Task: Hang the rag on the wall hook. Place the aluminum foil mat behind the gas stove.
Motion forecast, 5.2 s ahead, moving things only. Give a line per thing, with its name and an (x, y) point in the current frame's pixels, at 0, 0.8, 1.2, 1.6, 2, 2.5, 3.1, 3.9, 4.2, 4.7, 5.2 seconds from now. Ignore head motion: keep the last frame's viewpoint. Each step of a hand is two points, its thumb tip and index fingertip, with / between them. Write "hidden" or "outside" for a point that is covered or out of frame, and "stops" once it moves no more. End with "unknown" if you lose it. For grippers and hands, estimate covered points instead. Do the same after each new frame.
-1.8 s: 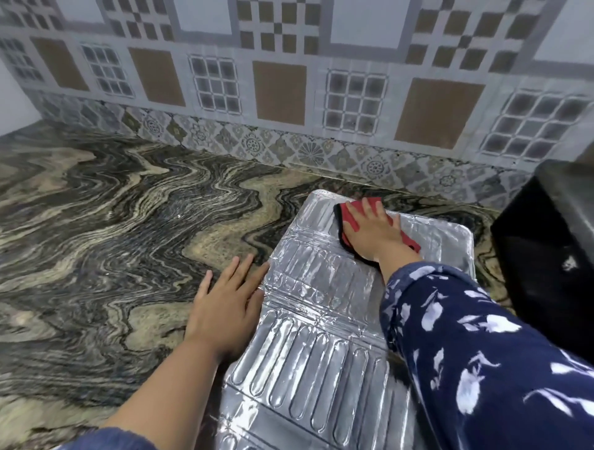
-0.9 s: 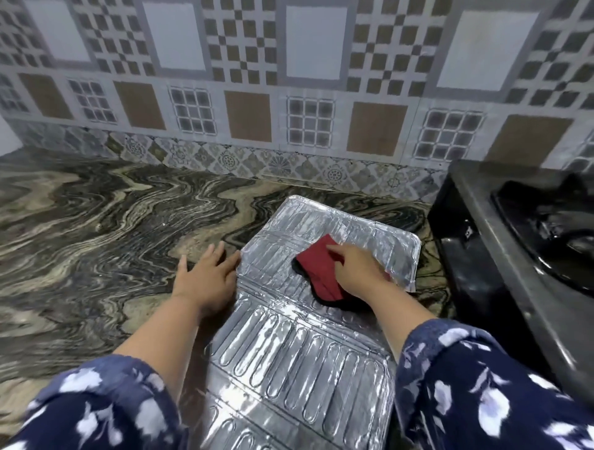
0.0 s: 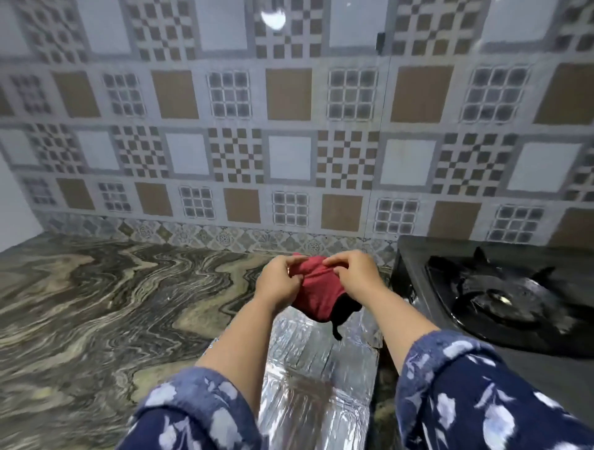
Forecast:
red rag with black trim: (320, 289) (367, 85) (372, 71) (372, 82) (366, 72) stops
aluminum foil mat: (311, 404) (311, 404) (311, 404) (311, 404) (311, 404) outside outside outside outside outside (59, 255)
left hand: (299, 279)/(310, 259) (354, 79)/(355, 41) (362, 75)/(360, 34) (354, 97)/(358, 72) (298, 207)/(310, 207) (140, 449)/(158, 420) outside outside outside outside outside
right hand: (341, 271)/(323, 267) (390, 52)/(378, 48) (394, 43)/(389, 33) (393, 83)/(390, 71) (332, 196)/(329, 188) (209, 398)/(206, 383) (159, 407)/(139, 421) (67, 307)/(50, 299) (125, 277)/(108, 272) (99, 205)/(77, 204) (201, 79)/(189, 74)

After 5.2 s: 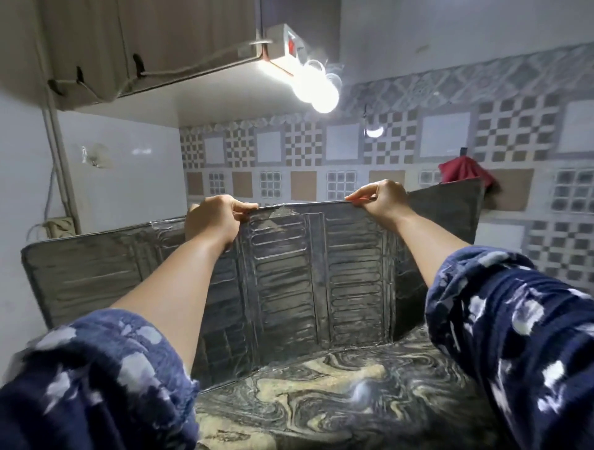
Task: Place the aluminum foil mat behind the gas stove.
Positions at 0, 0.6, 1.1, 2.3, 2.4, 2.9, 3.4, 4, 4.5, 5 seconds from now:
aluminum foil mat: (316, 280) (451, 250) (546, 230) (540, 274) (538, 279) (539, 290) (546, 293) (548, 291) (532, 288) (540, 289)
left hand: (234, 210)/(250, 200) (379, 180)/(384, 175) (478, 170)/(484, 162) (487, 221)/(491, 217) (485, 227)/(491, 225) (481, 243)/(491, 240) (476, 247)/(495, 245) (480, 242)/(490, 238) (470, 247)/(476, 245) (485, 255)/(487, 242)
right hand: (350, 201)/(344, 198) (498, 171)/(492, 165) (593, 160)/(585, 156) (582, 225)/(574, 222) (578, 234)/(571, 230) (580, 246)/(572, 246) (564, 250)/(555, 246) (555, 251)/(547, 250) (532, 250)/(525, 246) (544, 248)/(530, 250)

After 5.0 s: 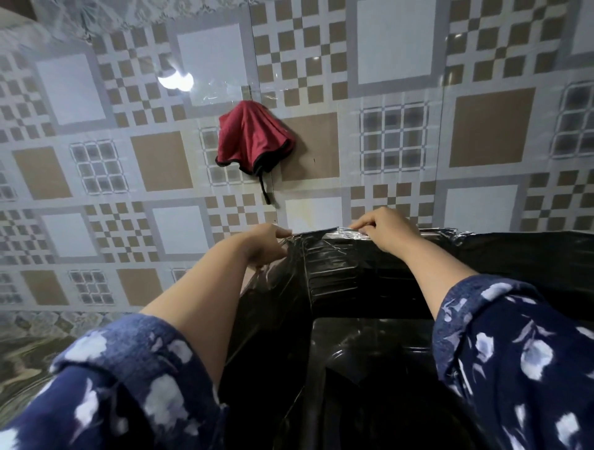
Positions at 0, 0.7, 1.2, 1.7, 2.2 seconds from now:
left hand: (287, 251)/(295, 228) (302, 247)/(316, 242) (297, 233)/(290, 223) (295, 229)/(292, 224) (293, 232)/(282, 221)
right hand: (362, 224)/(348, 228) (343, 228)/(341, 228) (329, 228)/(328, 231) (334, 226)/(324, 224) (328, 225)/(319, 222)

